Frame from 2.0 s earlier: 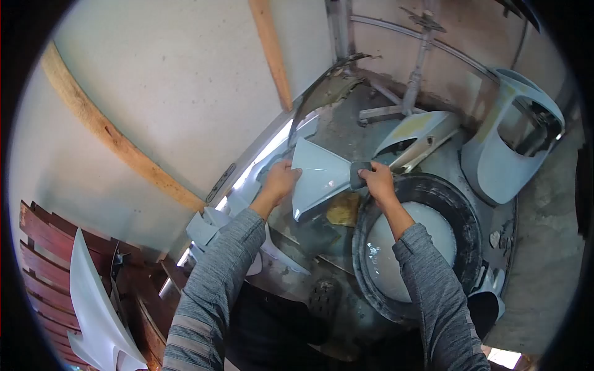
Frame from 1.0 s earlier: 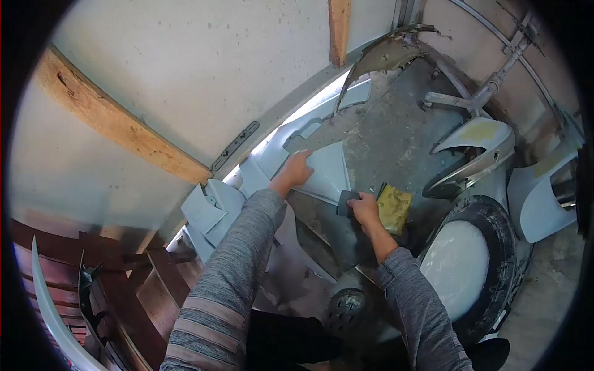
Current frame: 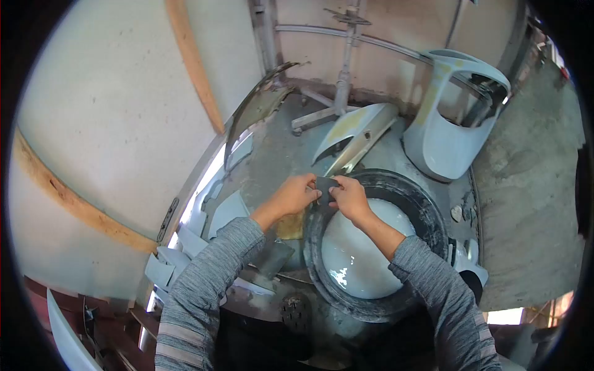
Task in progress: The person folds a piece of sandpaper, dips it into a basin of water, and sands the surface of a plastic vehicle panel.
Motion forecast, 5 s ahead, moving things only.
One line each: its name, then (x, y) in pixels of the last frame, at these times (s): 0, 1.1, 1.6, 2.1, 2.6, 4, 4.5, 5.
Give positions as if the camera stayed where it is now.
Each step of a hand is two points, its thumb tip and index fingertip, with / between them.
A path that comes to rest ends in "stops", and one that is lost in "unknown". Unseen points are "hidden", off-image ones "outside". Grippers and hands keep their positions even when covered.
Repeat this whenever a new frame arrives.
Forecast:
dark gray sandpaper piece: (325, 190) (428, 217) (421, 217) (425, 219) (461, 251) (461, 295) (486, 271) (500, 227)
larger gray plastic panel with screw holes: (467, 264) (467, 264) (467, 264) (467, 264) (467, 264) (467, 277) (485, 255) (478, 206)
left hand: (317, 195)/(317, 181) (425, 215)/(424, 209) (418, 213)/(414, 209) (421, 218)/(422, 211) (457, 253)/(460, 242) (459, 281)/(463, 265) (476, 260)/(481, 228) (477, 208)/(465, 174)
right hand: (331, 190)/(326, 184) (429, 216)/(429, 215) (421, 218)/(419, 215) (426, 225)/(429, 225) (462, 261)/(464, 255) (463, 292)/(460, 296) (488, 272)/(489, 278) (504, 226)/(502, 225)

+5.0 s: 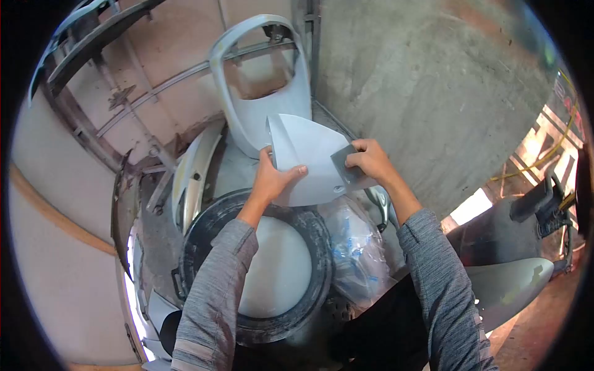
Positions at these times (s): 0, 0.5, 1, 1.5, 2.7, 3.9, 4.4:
dark gray sandpaper piece: (346, 164) (241, 214) (294, 260) (226, 257) (209, 260) (215, 251) (214, 245)
larger gray plastic panel with screw holes: (309, 162) (216, 246) (233, 267) (228, 269) (206, 260) (200, 244) (197, 239)
left hand: (302, 170)/(269, 148) (199, 239)/(194, 248) (225, 266)/(216, 273) (224, 262)/(209, 271) (211, 257)/(196, 264) (176, 249)/(193, 252) (172, 250)/(188, 250)
right hand: (349, 160)/(349, 159) (243, 213)/(247, 204) (289, 256)/(289, 253) (228, 256)/(224, 251) (216, 263)/(206, 254) (221, 264)/(212, 249) (220, 261)/(210, 246)

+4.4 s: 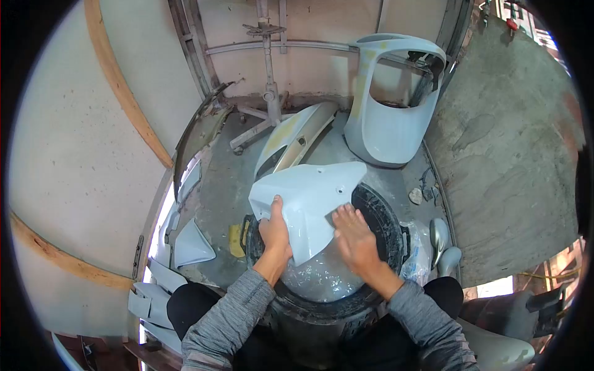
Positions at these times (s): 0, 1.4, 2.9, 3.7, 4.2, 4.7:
dark gray sandpaper piece: (339, 216) (332, 212) (316, 242) (313, 244) (313, 240) (312, 237)
larger gray plastic panel with screw holes: (307, 201) (308, 194) (312, 192) (317, 194) (322, 199) (326, 203)
left hand: (275, 198)/(283, 205) (276, 191)/(284, 200) (278, 188)/(285, 201) (281, 191)/(286, 201) (293, 192)/(290, 200) (300, 193)/(294, 201)
right hand: (336, 233)/(334, 216) (328, 237)/(323, 218) (323, 260)/(313, 246) (320, 256)/(311, 241) stops

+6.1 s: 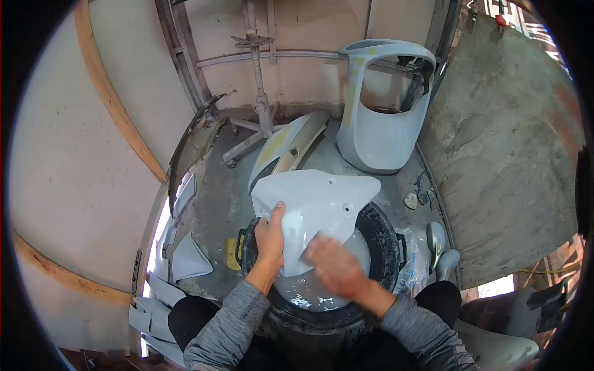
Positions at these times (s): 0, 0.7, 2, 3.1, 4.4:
dark gray sandpaper piece: (313, 249) (365, 236) (393, 257) (400, 253) (405, 247)
larger gray plastic panel with screw holes: (313, 209) (351, 226) (370, 247) (375, 239) (375, 237)
left hand: (280, 204)/(282, 212) (349, 232)/(329, 228) (357, 250)/(335, 236) (361, 238)/(343, 225) (360, 238)/(342, 224)
right hand: (317, 269)/(306, 255) (363, 249)/(362, 233) (385, 276)/(383, 259) (398, 266)/(398, 251) (401, 258)/(403, 244)

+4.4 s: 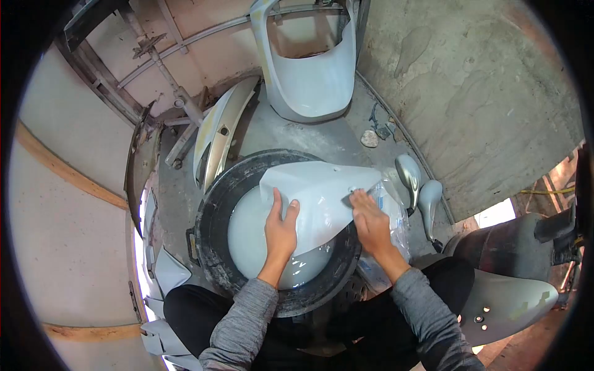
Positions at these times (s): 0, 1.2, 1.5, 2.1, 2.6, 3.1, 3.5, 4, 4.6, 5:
dark gray sandpaper piece: (355, 198) (331, 217) (342, 199) (327, 217) (328, 206) (336, 192) (313, 226) (310, 240) (327, 215) (326, 215)
right hand: (353, 213)/(351, 196) (332, 239)/(323, 225) (347, 214)/(341, 197) (334, 232)/(327, 214) (334, 220)/(328, 202) (337, 210)/(331, 192) (325, 243)/(313, 227) (325, 245)/(313, 231) (334, 232)/(324, 215) (331, 232)/(323, 217)

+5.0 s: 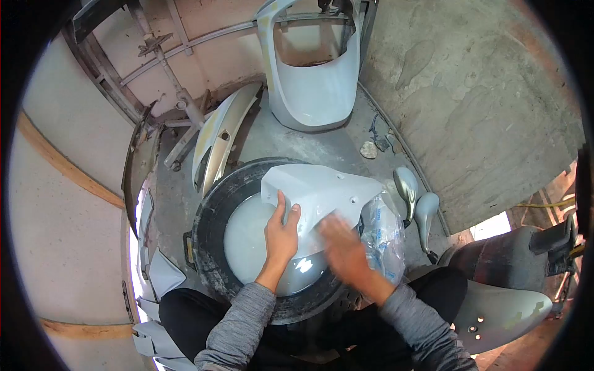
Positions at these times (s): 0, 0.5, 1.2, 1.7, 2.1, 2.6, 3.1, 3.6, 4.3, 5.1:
dark gray sandpaper piece: (326, 225) (336, 223) (352, 207) (355, 204) (343, 223) (317, 242) (310, 242) (308, 247) (319, 227) (313, 224)
right hand: (330, 242)/(323, 227) (336, 240)/(331, 225) (350, 225)/(349, 210) (355, 219)/(352, 203) (349, 239)/(341, 224) (322, 262)/(312, 247) (317, 260)/(306, 246) (318, 266)/(307, 250) (325, 251)/(316, 234) (324, 240)/(313, 223)

